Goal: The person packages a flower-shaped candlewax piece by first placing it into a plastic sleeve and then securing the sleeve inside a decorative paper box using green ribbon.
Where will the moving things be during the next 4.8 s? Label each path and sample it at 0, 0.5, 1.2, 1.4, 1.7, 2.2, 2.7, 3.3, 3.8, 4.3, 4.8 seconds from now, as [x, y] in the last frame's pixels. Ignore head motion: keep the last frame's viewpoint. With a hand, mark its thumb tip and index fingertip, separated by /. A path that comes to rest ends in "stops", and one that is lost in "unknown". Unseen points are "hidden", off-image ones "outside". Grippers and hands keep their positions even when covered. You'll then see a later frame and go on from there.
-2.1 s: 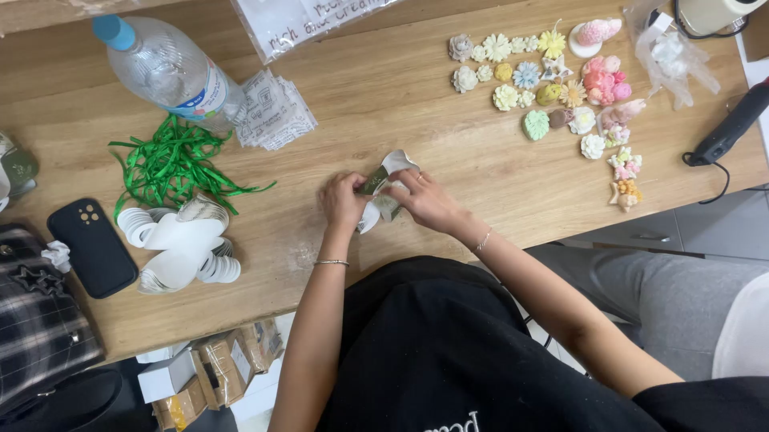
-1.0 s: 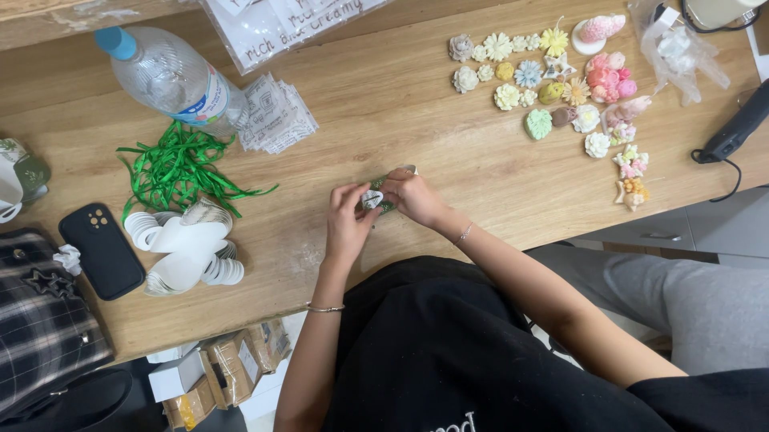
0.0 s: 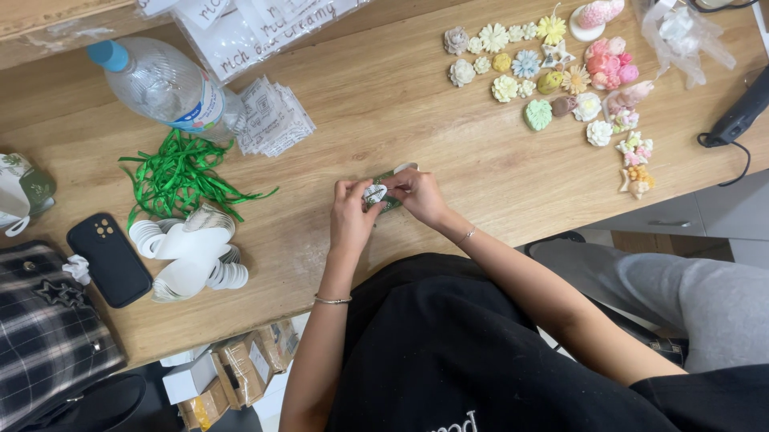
green and white decorative paper box: [381, 191] [387, 189] [390, 189] [390, 189] [387, 193] [380, 196] [370, 209] [370, 183] [371, 173] stops
green ribbon strand: hidden hidden hidden hidden hidden hidden hidden hidden [263, 179] [343, 225] [378, 239]
left hand: [384, 206]/[372, 180] [391, 204]/[381, 179] [381, 205]/[369, 186] [381, 202]/[377, 197] [382, 199]/[378, 196] [390, 211]/[374, 193] [323, 214]/[308, 202] [205, 182]/[204, 182] [273, 180]/[271, 181] [391, 229]/[382, 229] [359, 168]/[358, 163]
right hand: [389, 192]/[383, 181] [395, 196]/[387, 179] [416, 185]/[425, 148] [410, 182]/[404, 162] [398, 201]/[390, 184] [388, 202]/[383, 195] [378, 208]/[370, 206] [379, 186]/[369, 181] [359, 201]/[356, 195] [403, 172]/[386, 172] [391, 181]/[384, 189]

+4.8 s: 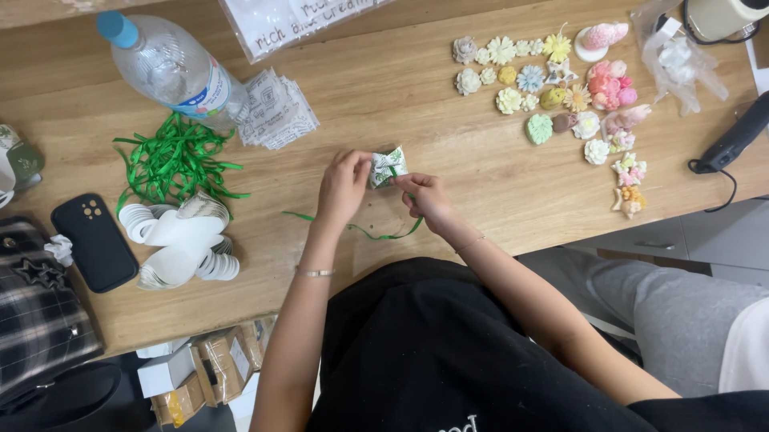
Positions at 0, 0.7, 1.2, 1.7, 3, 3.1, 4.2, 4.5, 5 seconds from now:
green and white decorative paper box: [387, 168] [391, 169] [422, 196] stops
green ribbon strand: [382, 235] [393, 232] [385, 159] [395, 163] [404, 178] [406, 179] [414, 166] [419, 165] [410, 175]
left hand: [370, 162]/[370, 157] [384, 160]/[386, 161] [349, 117]/[346, 111] [357, 125]/[361, 125] [394, 144]/[397, 145] [396, 144]/[399, 146] [418, 184]/[408, 162] [412, 183]/[408, 181] [409, 197]/[404, 183]
right hand: [400, 178]/[392, 186] [396, 168]/[395, 174] [416, 199]/[411, 204] [427, 181]/[423, 195] [432, 161]/[427, 149] [432, 162]/[427, 150] [417, 171]/[413, 167] [418, 179]/[416, 174] [412, 191]/[414, 164]

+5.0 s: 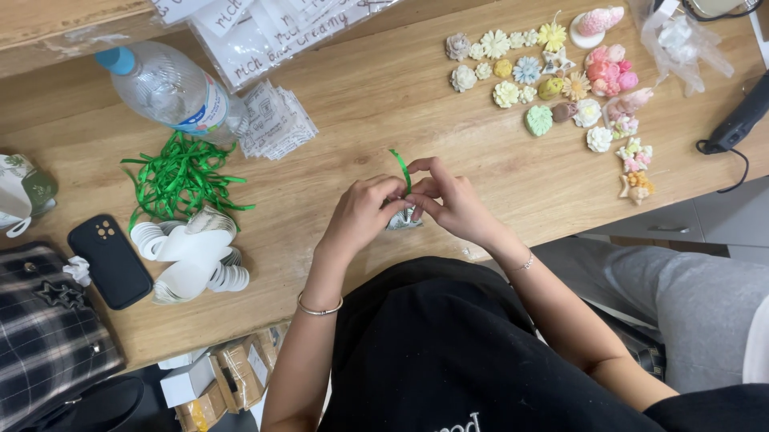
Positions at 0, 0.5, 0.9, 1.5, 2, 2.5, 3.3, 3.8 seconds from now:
green ribbon strand: [406, 182] [403, 190] [402, 219] [417, 230] [414, 222] [413, 200] [399, 190] [400, 185]
left hand: [407, 203]/[401, 191] [409, 204]/[397, 199] [403, 210]/[391, 210] [410, 242]/[410, 240] [417, 252]/[404, 238] [390, 232]/[373, 202] [338, 221]/[334, 219] [323, 214]/[320, 214]
right hand: [409, 198]/[409, 171] [412, 198]/[416, 148] [407, 215]/[408, 208] [429, 231]/[417, 226] [416, 213]/[419, 210] [431, 171]/[436, 174] [465, 165]/[470, 171] [477, 155]/[479, 164]

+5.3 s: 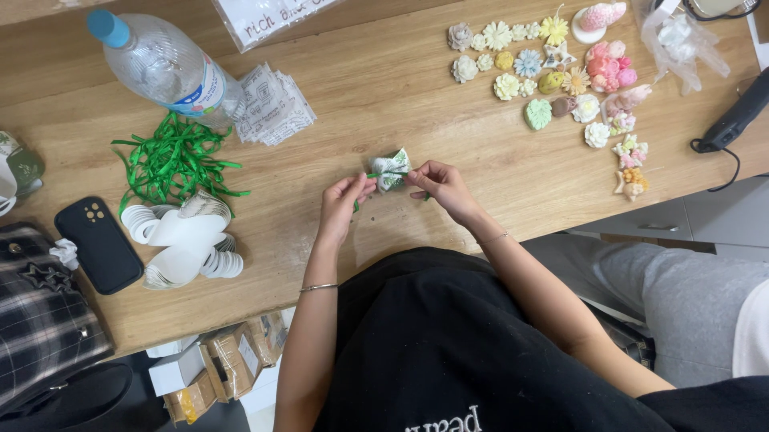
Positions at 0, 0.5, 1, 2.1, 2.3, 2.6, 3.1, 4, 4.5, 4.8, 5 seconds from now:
green ribbon strand: [389, 174] [381, 169] [384, 169] [384, 187] [391, 183] [395, 178] [393, 175] [390, 190] [391, 190] [384, 189] [382, 190]
left hand: [362, 175]/[371, 181] [375, 170]/[378, 160] [374, 176]/[371, 173] [378, 185]/[373, 182] [382, 186]/[376, 185] [378, 188]/[376, 179] [377, 189]/[377, 184] [378, 198]/[379, 197] [380, 208]/[379, 209] [367, 213]/[366, 216] [368, 214]/[365, 217]
right hand: [413, 174]/[411, 180] [403, 161]/[398, 167] [390, 169]/[386, 164] [382, 183]/[381, 181] [384, 178]/[384, 175] [384, 180]/[386, 165] [385, 186]/[383, 161] [404, 186]/[406, 178] [394, 172]/[396, 173] [393, 164]/[395, 164] [394, 160]/[396, 160]

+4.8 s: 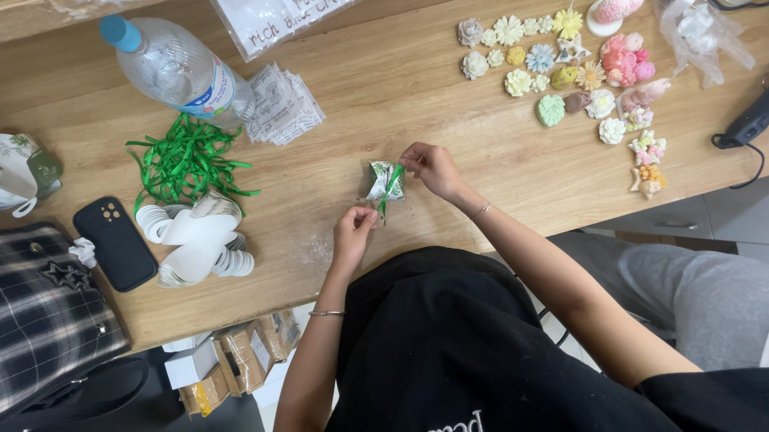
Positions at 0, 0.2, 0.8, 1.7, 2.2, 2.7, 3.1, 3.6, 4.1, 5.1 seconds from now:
green and white decorative paper box: [386, 180] [386, 180] [366, 184] [307, 66] [315, 61] [323, 55] [329, 52] stops
green ribbon strand: [389, 188] [388, 188] [373, 200] [303, 64] [310, 56] [318, 49] stops
printed plastic sleeve: hidden hidden hidden hidden hidden [262, 108] [343, 135] [370, 163] [371, 195] [413, 229]
left hand: [375, 212]/[373, 215] [375, 213]/[372, 216] [349, 223]/[346, 215] [326, 209]/[320, 203] [273, 128]/[275, 126] [268, 108]/[262, 120] [310, 139]/[323, 135] [349, 176]/[352, 156] [365, 195]/[333, 154] [417, 198]/[418, 191]
right hand: [401, 162]/[403, 162] [401, 159]/[404, 159] [385, 187]/[377, 178] [355, 80]/[352, 70] [399, 152]/[395, 150] [389, 196]/[384, 194] [368, 145]/[370, 121] [383, 172]/[378, 151] [395, 179]/[402, 171] [428, 203]/[434, 196]

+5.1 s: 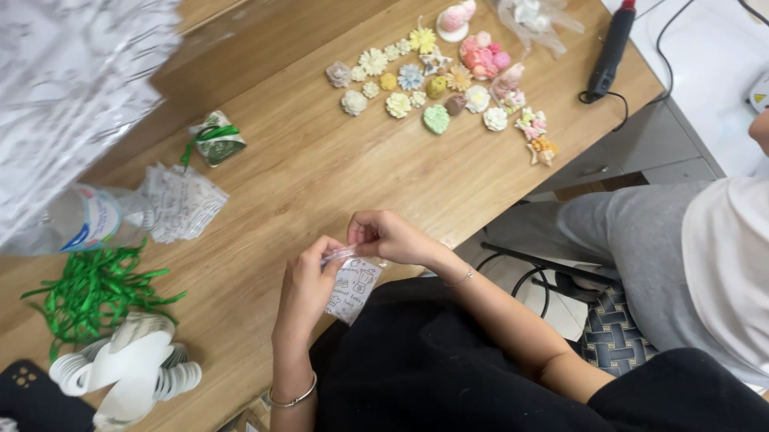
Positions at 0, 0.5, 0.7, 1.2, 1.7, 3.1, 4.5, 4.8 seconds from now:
printed plastic sleeve: [350, 283] [318, 292] [319, 294] [324, 288] [327, 296] [319, 306] [318, 302] [317, 296]
light green leaf-shaped wax piece: [436, 118] [436, 118] [429, 114] [422, 122] [384, 134] [355, 162] [336, 210] [339, 195]
left hand: [343, 254]/[342, 248] [293, 272]/[292, 268] [295, 272]/[294, 270] [305, 260]/[304, 260] [309, 268]/[306, 267] [302, 278]/[300, 277] [303, 277]/[301, 277] [310, 272]/[304, 273]
right hand: [357, 253]/[360, 245] [429, 130]/[452, 118] [412, 128]/[443, 114] [411, 134]/[435, 115] [380, 160]/[393, 112] [366, 147]/[326, 142] [368, 203]/[322, 169] [374, 179]/[327, 170]

